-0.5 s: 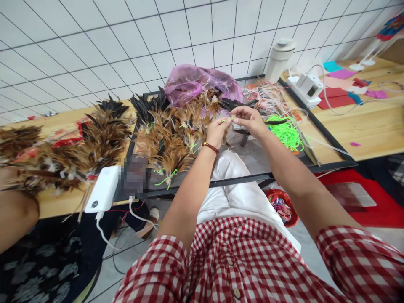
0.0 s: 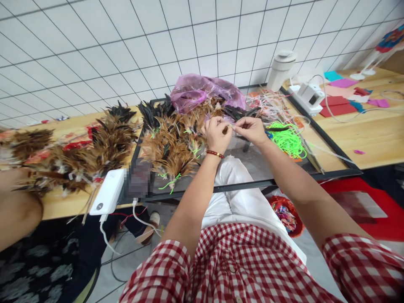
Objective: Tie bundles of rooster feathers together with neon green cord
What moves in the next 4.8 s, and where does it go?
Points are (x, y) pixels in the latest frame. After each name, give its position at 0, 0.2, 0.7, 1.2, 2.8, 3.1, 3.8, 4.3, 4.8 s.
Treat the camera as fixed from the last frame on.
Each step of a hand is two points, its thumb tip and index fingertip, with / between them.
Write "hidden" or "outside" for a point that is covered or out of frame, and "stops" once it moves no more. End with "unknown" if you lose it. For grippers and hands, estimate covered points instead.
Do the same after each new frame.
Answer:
bunch of black rooster feathers: (230, 125) (228, 126) (232, 124) (224, 131) (249, 139) (222, 119) (218, 108) (205, 110) (207, 108)
left hand: (230, 126)/(230, 127) (228, 122)/(231, 124) (229, 120)/(229, 122) (214, 121)/(214, 123) (235, 140)/(231, 142) (224, 130)/(225, 127) (216, 126)/(221, 128) (213, 125)/(216, 125) (213, 124)/(217, 124)
right hand: (229, 129)/(235, 129) (228, 129)/(231, 131) (232, 122)/(235, 124) (224, 131)/(231, 134) (259, 102)/(253, 110) (238, 137)/(237, 135) (242, 102)/(242, 99) (234, 101)/(235, 101) (235, 111)/(235, 107)

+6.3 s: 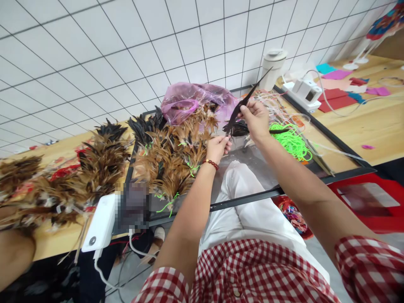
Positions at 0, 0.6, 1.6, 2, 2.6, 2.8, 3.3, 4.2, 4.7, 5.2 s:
bunch of black rooster feathers: (232, 123) (205, 106) (160, 117) (162, 116) (203, 111) (208, 113) (209, 113) (198, 111) (199, 113) (230, 112)
left hand: (228, 138)/(231, 139) (214, 131)/(216, 131) (192, 127)/(196, 127) (196, 125)/(199, 127) (224, 130)/(225, 135) (226, 134)/(226, 137) (225, 135)/(225, 138) (214, 133)/(217, 133) (217, 134)/(220, 135) (229, 139)/(231, 141)
right hand: (237, 102)/(237, 104) (231, 132)/(226, 135) (227, 131)/(226, 130) (229, 125)/(223, 123) (236, 117)/(243, 119) (229, 121)/(236, 121) (235, 120)/(231, 119) (242, 130)/(238, 130) (235, 121)/(229, 125) (230, 129)/(220, 129)

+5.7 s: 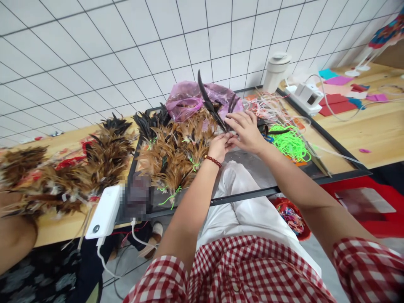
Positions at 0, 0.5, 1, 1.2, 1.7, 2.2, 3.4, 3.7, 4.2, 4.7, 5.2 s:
bunch of black rooster feathers: (216, 113) (232, 108) (236, 110) (237, 110) (215, 116) (233, 115) (213, 118) (214, 116) (211, 115) (232, 115) (220, 117)
left hand: (229, 132)/(231, 134) (240, 136)/(239, 140) (237, 138)/(238, 143) (238, 138)/(239, 142) (228, 130)/(230, 134) (240, 138)/(240, 142) (227, 133)/(229, 134) (225, 131)/(227, 134) (222, 131)/(225, 132) (236, 134)/(237, 138) (232, 133)/(233, 135)
right hand: (229, 138)/(222, 120) (235, 129)/(232, 135) (231, 130)/(231, 135) (231, 130)/(232, 135) (225, 145)/(224, 120) (231, 133)/(236, 139) (249, 113)/(253, 111) (247, 113)/(251, 114) (239, 120)/(241, 122) (243, 118)/(248, 117) (234, 137)/(238, 131)

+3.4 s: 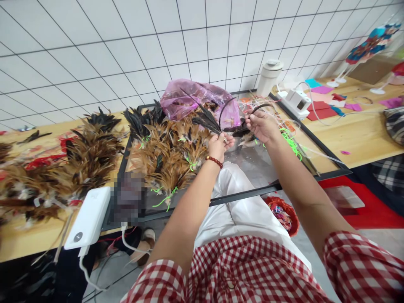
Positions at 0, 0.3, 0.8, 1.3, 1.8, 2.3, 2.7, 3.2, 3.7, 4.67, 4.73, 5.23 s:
bunch of black rooster feathers: (210, 119) (211, 117) (208, 116) (229, 117) (217, 119) (220, 120) (233, 116) (211, 116) (231, 118) (227, 119) (220, 117) (212, 113)
left hand: (223, 134)/(226, 136) (221, 133)/(224, 135) (218, 132)/(221, 133) (232, 136)/(233, 139) (228, 134)/(229, 136) (228, 134)/(230, 137) (233, 137)/(234, 139) (222, 132)/(224, 134) (232, 139)/(233, 142) (236, 136)/(236, 139) (232, 134)/(233, 136) (228, 129)/(228, 133)
right hand: (245, 115)/(249, 114) (244, 115)/(247, 116) (236, 122)/(237, 124) (240, 120)/(245, 120) (231, 138)/(235, 133) (231, 131)/(239, 133) (235, 132)/(240, 131) (244, 144)/(244, 143) (235, 140)/(232, 141) (234, 135)/(235, 132) (233, 138)/(232, 128) (240, 129)/(240, 122)

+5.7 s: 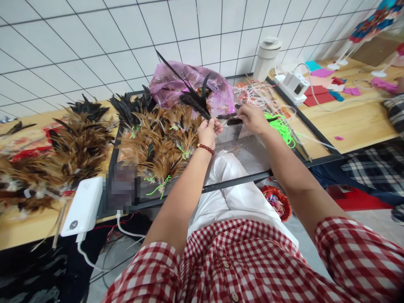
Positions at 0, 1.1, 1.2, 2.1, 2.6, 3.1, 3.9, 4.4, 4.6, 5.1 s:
bunch of black rooster feathers: (198, 100) (218, 98) (227, 98) (225, 103) (245, 109) (212, 89) (230, 105) (214, 96) (207, 92) (207, 92)
left hand: (215, 117)/(216, 120) (222, 123)/(222, 125) (224, 124)/(224, 127) (226, 125)/(227, 128) (223, 129)/(227, 132) (212, 117)/(215, 120) (216, 124)/(220, 126) unknown
right hand: (239, 118)/(234, 119) (224, 119)/(226, 121) (223, 118)/(227, 121) (223, 119)/(229, 120) (223, 120)/(226, 123) (235, 116)/(232, 115) (233, 116)/(226, 120) (246, 110)/(241, 111) (240, 120)/(235, 119) (245, 96)/(244, 103)

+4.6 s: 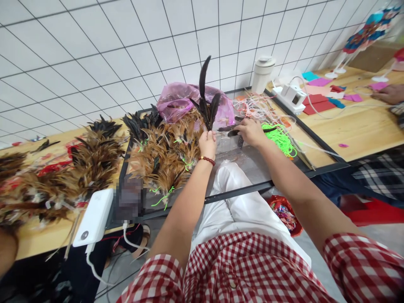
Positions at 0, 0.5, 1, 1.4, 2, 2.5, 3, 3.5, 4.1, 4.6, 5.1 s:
bunch of black rooster feathers: (208, 108) (207, 108) (232, 115) (225, 114) (215, 114) (214, 109) (220, 113) (210, 112) (202, 118) (213, 112) (213, 112)
right hand: (240, 131)/(236, 130) (242, 110)/(242, 116) (238, 112)/(240, 117) (228, 131)/(231, 125) (223, 137)/(228, 134) (242, 110)/(246, 116) (224, 136)/(224, 134) (218, 145)/(221, 118) (238, 129)/(236, 129) (225, 127)/(233, 127) (243, 121)/(243, 119)

